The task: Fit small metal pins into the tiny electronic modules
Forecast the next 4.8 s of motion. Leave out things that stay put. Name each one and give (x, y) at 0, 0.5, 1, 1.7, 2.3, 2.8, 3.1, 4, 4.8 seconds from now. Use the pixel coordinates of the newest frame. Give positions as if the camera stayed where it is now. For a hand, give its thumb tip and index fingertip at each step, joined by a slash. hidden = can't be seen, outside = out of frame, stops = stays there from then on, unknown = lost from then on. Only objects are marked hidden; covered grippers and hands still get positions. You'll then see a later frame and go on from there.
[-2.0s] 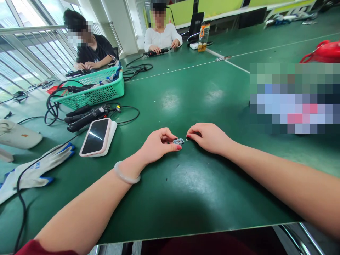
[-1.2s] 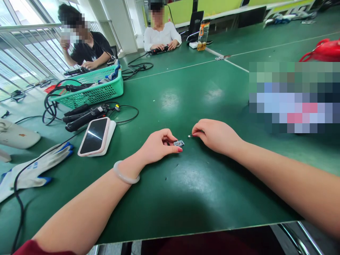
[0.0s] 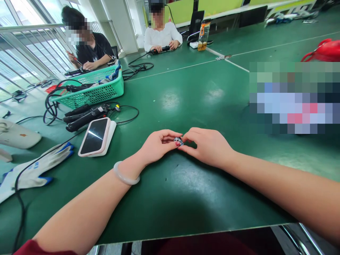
tiny electronic module: hidden hidden hidden hidden (169, 134) (171, 135) (172, 136) (177, 140) (178, 139)
left hand: (181, 144)/(182, 137) (163, 134)/(169, 130) (126, 130)/(130, 129) (131, 126)/(134, 123) (170, 136)/(173, 130) (171, 136)/(175, 134) (173, 137)/(177, 135) (181, 146)/(184, 135) (178, 145)/(182, 131)
right hand: (179, 146)/(184, 144) (183, 137)/(190, 140) (190, 130)/(196, 137) (191, 130)/(197, 137) (184, 143)/(179, 135) (184, 141)/(180, 143) (184, 138)/(180, 141) (182, 140)/(181, 146) (184, 140)/(184, 135)

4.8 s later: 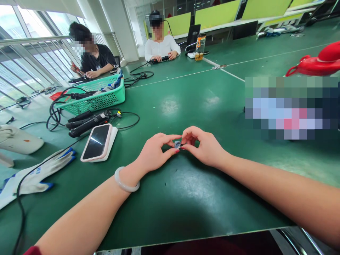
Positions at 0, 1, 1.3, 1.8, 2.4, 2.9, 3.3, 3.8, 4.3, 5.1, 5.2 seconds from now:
tiny electronic module: (177, 145) (171, 141) (170, 141) (170, 143) (174, 148) (171, 144) (174, 148) (174, 149) (166, 140) (173, 145) (172, 145)
left hand: (178, 150)/(181, 137) (171, 144)/(172, 138) (171, 143)/(174, 136) (171, 146)/(170, 140) (180, 155)/(174, 147) (174, 148)/(170, 144) (178, 153)/(172, 147) (180, 155)/(175, 147) (169, 143)/(165, 139) (179, 152)/(171, 144) (178, 152)/(170, 144)
right hand: (183, 146)/(183, 141) (181, 144)/(182, 147) (181, 145)/(181, 146) (181, 142)/(183, 144) (176, 146)/(177, 149) (178, 152)/(179, 152) (179, 145)/(179, 149) (179, 148)/(179, 151) (175, 156)/(169, 150) (180, 145)/(175, 145) (181, 145)/(175, 145)

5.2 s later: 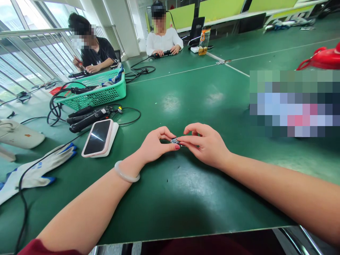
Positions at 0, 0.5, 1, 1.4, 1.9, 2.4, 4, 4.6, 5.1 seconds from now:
right hand: (183, 141)/(178, 141) (184, 145)/(184, 147) (184, 141)/(183, 145) (191, 142)/(191, 144) (183, 143)/(181, 146) (181, 144)/(179, 147) (186, 135)/(188, 139) (184, 139)/(184, 142) (182, 146)/(179, 140)

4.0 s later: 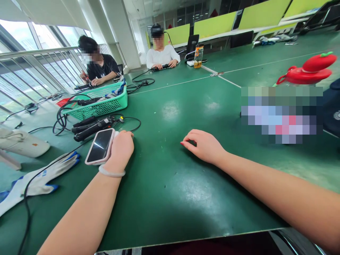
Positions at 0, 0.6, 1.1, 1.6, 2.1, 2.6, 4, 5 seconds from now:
tiny electronic module: hidden hidden (168, 144) (169, 144) (171, 143) (173, 146) (175, 150) (176, 149)
right hand: (182, 142)/(184, 145) (181, 146)/(181, 149) (179, 152)/(176, 147) (181, 150)/(181, 151) (184, 144)/(178, 144) (181, 146)/(180, 145) (179, 148)/(177, 143) (180, 147)/(178, 139)

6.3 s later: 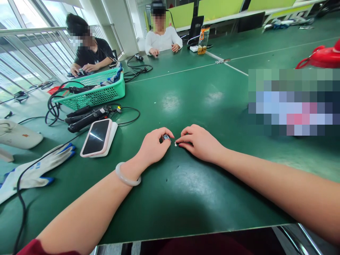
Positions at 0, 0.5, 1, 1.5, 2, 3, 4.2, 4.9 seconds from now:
tiny electronic module: (166, 137) (174, 139) (173, 138) (173, 138) (173, 138) (173, 138) (177, 144) (177, 146)
left hand: (168, 140)/(172, 139) (174, 141)/(178, 137) (174, 139)/(176, 135) (176, 139)/(177, 135) (175, 140)/(176, 135) (175, 140)/(177, 135) (183, 150)/(180, 143) (183, 152)/(180, 145)
right hand: (179, 145)/(176, 144) (183, 142)/(180, 145) (182, 144)/(182, 147) (180, 144)/(182, 145) (178, 148)/(181, 146) (182, 145)/(183, 147) (183, 142)/(182, 145) (181, 143)/(183, 144)

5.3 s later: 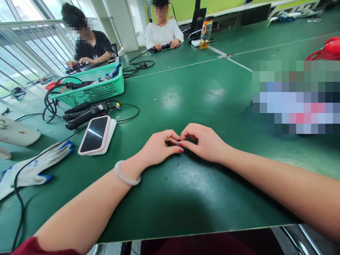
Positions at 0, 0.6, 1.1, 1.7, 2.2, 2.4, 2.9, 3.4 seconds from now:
right hand: (181, 142)/(183, 142) (181, 142)/(182, 145) (182, 143)/(182, 145) (182, 142)/(184, 146) (184, 144)/(185, 148) (183, 145)/(185, 149) (182, 142)/(185, 141) (187, 135)/(190, 141)

